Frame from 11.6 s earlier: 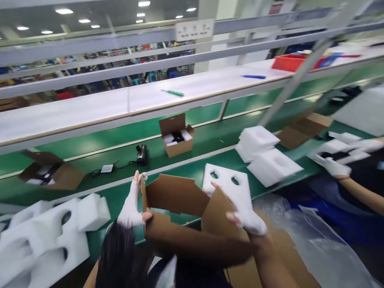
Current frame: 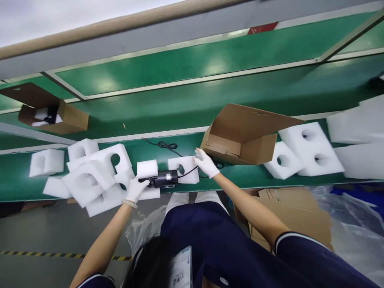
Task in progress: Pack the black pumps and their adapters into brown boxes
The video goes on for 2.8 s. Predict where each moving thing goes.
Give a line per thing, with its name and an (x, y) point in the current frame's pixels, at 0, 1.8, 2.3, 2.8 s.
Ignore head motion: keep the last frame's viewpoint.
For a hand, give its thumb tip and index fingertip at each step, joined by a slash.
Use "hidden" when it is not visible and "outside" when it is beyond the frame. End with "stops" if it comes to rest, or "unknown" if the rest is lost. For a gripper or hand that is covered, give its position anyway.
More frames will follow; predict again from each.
black pump: (163, 179) (164, 173) (158, 166) (155, 169)
white notched foam block: (148, 178) (150, 176) (148, 164) (145, 165)
white foam end block: (185, 169) (185, 173) (179, 168) (173, 162)
left hand: (148, 180)/(147, 176) (150, 180)/(145, 173) (149, 167)/(144, 163) (157, 170)/(138, 158)
right hand: (189, 162)/(188, 154) (181, 170)/(179, 166) unknown

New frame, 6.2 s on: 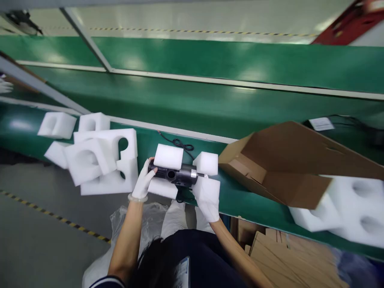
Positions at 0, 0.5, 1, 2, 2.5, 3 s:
black pump: (175, 174) hidden (338, 174) (311, 180) stops
black adapter with white label and cord: hidden hidden (237, 186) (234, 191) (232, 193) outside
white notched foam block: (166, 168) outside (325, 156) (296, 162) stops
left hand: (156, 167)/(155, 159) (312, 178)/(300, 144) (283, 144)/(279, 133) (260, 179)/(257, 166) (212, 194)/(218, 182) (307, 201)/(322, 215)

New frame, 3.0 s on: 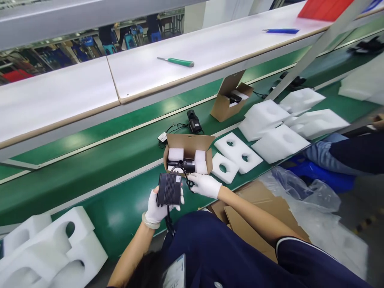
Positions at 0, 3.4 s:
brown cardboard box: (188, 155) (191, 164)
black adapter with white label and cord: (170, 189) (187, 164)
left hand: (160, 184)/(179, 183) (191, 168)/(186, 164)

